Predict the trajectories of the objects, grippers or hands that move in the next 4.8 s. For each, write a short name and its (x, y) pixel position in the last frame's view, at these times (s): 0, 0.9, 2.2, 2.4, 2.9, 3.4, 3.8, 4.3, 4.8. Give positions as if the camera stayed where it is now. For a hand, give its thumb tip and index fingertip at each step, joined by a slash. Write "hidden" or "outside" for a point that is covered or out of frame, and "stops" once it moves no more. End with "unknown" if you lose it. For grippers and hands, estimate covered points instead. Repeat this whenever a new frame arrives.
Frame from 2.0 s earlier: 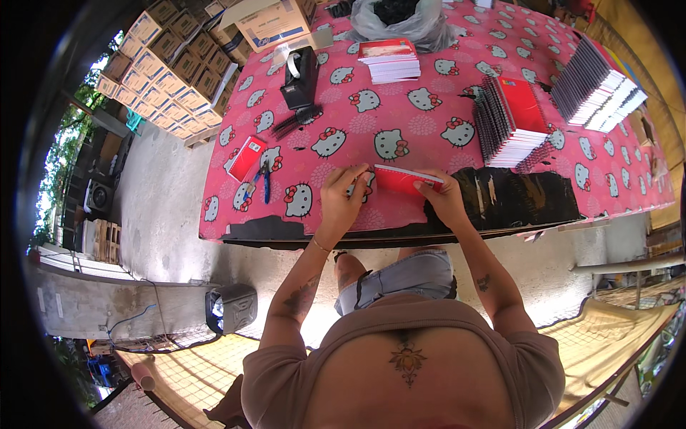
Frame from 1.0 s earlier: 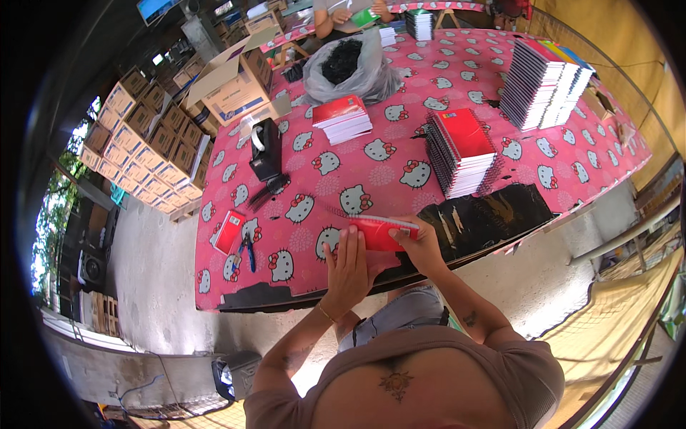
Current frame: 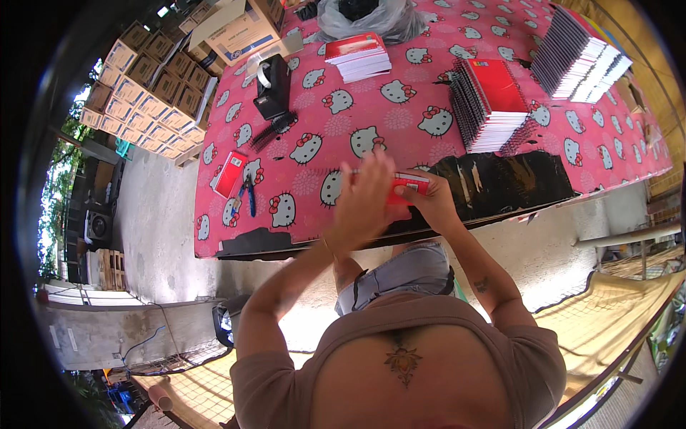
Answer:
red notebook: (399, 189) (404, 195) (503, 85) (504, 89) (499, 86) stops
stack of unbound red notebooks: (356, 50) (356, 50) (356, 50) (356, 50) (356, 50) (346, 51) (348, 50) (343, 55) (332, 57)
black spiral binding coil: (370, 172) (390, 188) (480, 84) stops
left hand: (404, 220)/(390, 177) (414, 211)/(402, 178) (476, 94)/(489, 90) (479, 102)/(496, 90) (323, 52)/(325, 63) (330, 52)/(337, 57) (328, 53)/(334, 61) (326, 56)/(326, 62) (314, 59)/(314, 65)
right hand: (397, 191)/(393, 175) (397, 200)/(393, 185) (509, 118)/(522, 92) (517, 117)/(542, 90) (384, 84)/(406, 63) (365, 77)/(376, 52) (366, 73)/(375, 57) (371, 67)/(379, 61) (360, 67)/(371, 61)

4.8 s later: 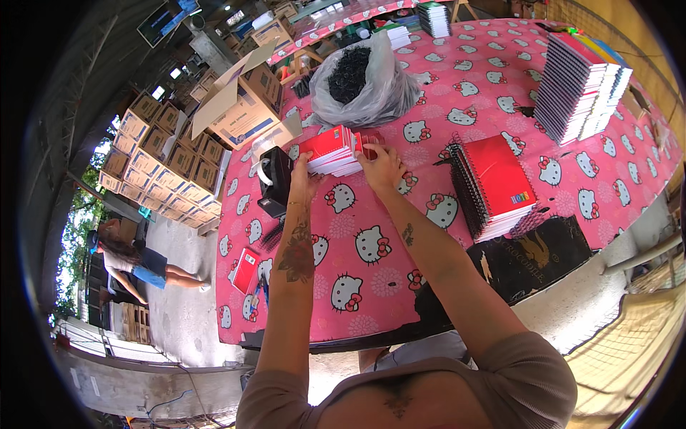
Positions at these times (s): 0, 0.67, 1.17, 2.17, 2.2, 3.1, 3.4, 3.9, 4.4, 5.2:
stack of unbound red notebooks: (327, 147) (320, 147) (313, 176) (355, 234) (358, 232) (363, 239) stops
stack of unbound red notebooks: (346, 166) (346, 166) (346, 166) (346, 166) (346, 166) (358, 150) (346, 159) (346, 156) (305, 233) (349, 282)
left hand: (310, 151)/(312, 154) (306, 149)/(309, 154) (296, 190)/(295, 183) (347, 226)/(344, 223) (346, 226)/(342, 226) (350, 149)/(351, 153) (338, 160)/(339, 163) (339, 158)/(341, 162) (323, 232)/(294, 166) (369, 287)/(339, 255)
right hand: (357, 155)/(367, 146) (358, 159)/(367, 139) (364, 163)/(376, 142) (375, 217)/(392, 212) (373, 216)/(391, 211) (365, 130)/(370, 130) (353, 139)/(359, 139) (351, 138)/(365, 133) (328, 217)/(317, 152) (383, 297)/(396, 247)

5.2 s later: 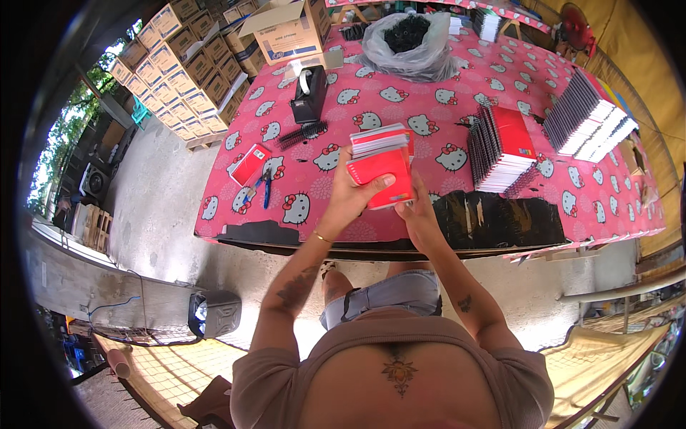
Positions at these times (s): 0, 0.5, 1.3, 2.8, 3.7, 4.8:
stack of unbound red notebooks: (381, 168) (389, 195) (386, 133) (386, 147) stops
black spiral binding coil: hidden hidden hidden hidden (315, 140) (339, 197)
left hand: (394, 181)/(374, 149) (375, 208)/(351, 165) (367, 130)/(357, 121) (314, 131)/(312, 124) (323, 146)/(319, 136) (364, 201)/(361, 193)
right hand: (396, 200)/(413, 170) (398, 208)/(418, 168) (404, 127)/(408, 131) (404, 215)/(408, 201) (404, 213)/(402, 201) (403, 213)/(398, 202)

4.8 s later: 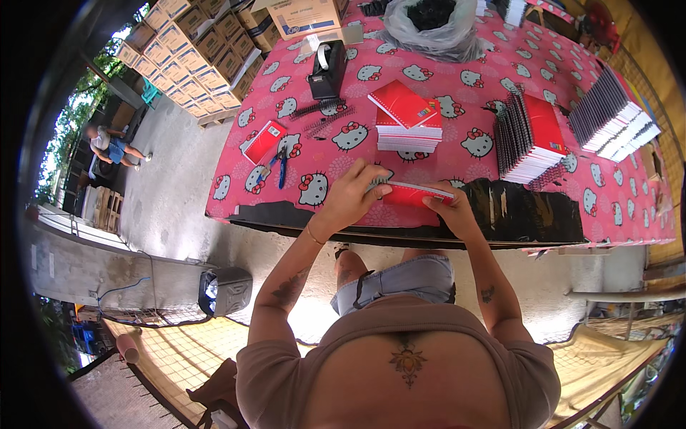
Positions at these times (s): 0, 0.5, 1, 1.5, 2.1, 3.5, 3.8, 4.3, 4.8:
red notebook: (414, 195) (418, 196) (428, 195) (423, 193) (416, 198) (426, 212) (505, 150) (543, 123) (544, 121)
red notebook: (402, 103) (402, 103) (402, 103) (402, 103) (402, 103) (402, 103) (402, 103) (404, 102) (414, 138)
black spiral binding coil: (359, 180) (357, 165) (393, 172) (400, 173) (413, 184) (429, 195) (529, 144) (524, 118) (525, 118)
left hand: (385, 184)/(382, 176) (408, 217)/(390, 178) (416, 208)/(401, 163) (423, 207)/(406, 161) (432, 238)/(424, 194) (426, 204)/(425, 189) (504, 154)/(507, 137) (417, 122)/(426, 104) (440, 171)/(452, 148)
right hand: (424, 199)/(420, 187) (424, 196)/(422, 184) (428, 196)/(425, 180) (419, 195)/(414, 185) (422, 197)/(419, 185) (441, 195)/(446, 185) (513, 164)/(526, 134) (556, 126)/(564, 111) (447, 172)/(461, 136)

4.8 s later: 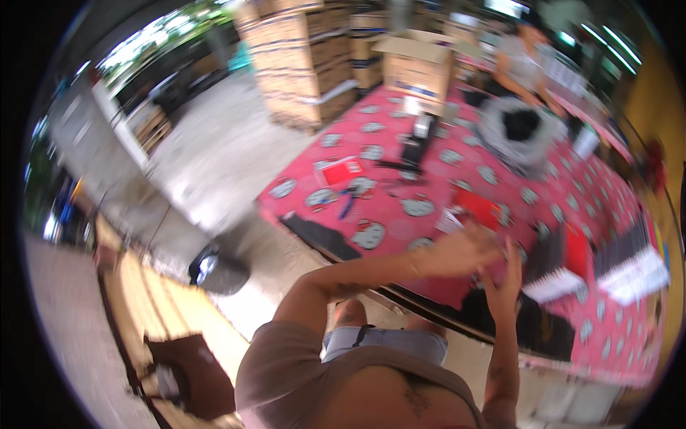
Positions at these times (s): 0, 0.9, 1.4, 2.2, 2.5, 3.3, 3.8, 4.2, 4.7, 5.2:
red notebook: (469, 229) (456, 282) (452, 279) (447, 273) (448, 272) (449, 280) (459, 278) (448, 286) stops
black spiral binding coil: hidden hidden (407, 177) (417, 242) (417, 242) (420, 236) (438, 239) (444, 260) (440, 265) (433, 259)
left hand: (481, 264)/(499, 249) (439, 245)/(446, 222) (420, 185)/(414, 180) (424, 253)/(427, 245) (425, 254)/(424, 250) (440, 279)/(447, 250) (442, 301)/(450, 262) (458, 269)/(454, 220) (452, 288)/(459, 255) (447, 281)/(452, 271)
right hand: (486, 267)/(509, 242) (465, 285)/(471, 280) (462, 282)/(469, 273) (457, 281)/(459, 267) (458, 281)/(460, 267) (459, 283)/(461, 270) (466, 283)/(469, 270) (454, 289)/(455, 275) stops

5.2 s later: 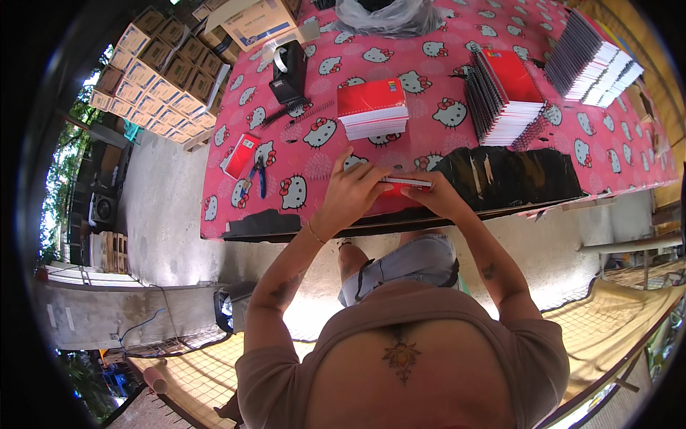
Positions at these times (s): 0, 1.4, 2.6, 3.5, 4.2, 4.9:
red notebook: (397, 188) (393, 190) (405, 185) (406, 192) (431, 152) (514, 75)
black spiral binding coil: (359, 176) (346, 167) (389, 175) (400, 177) (429, 142) (491, 75)
left hand: (388, 187)/(386, 175) (382, 182)/(379, 160) (420, 206)/(399, 160) (408, 186)/(407, 175) (415, 151)/(419, 137) (482, 86)/(499, 78)
right hand: (404, 192)/(395, 175) (395, 190)/(389, 177) (397, 190)/(389, 175) (423, 184)/(417, 171) (476, 148)/(486, 129) (533, 109)/(545, 88)

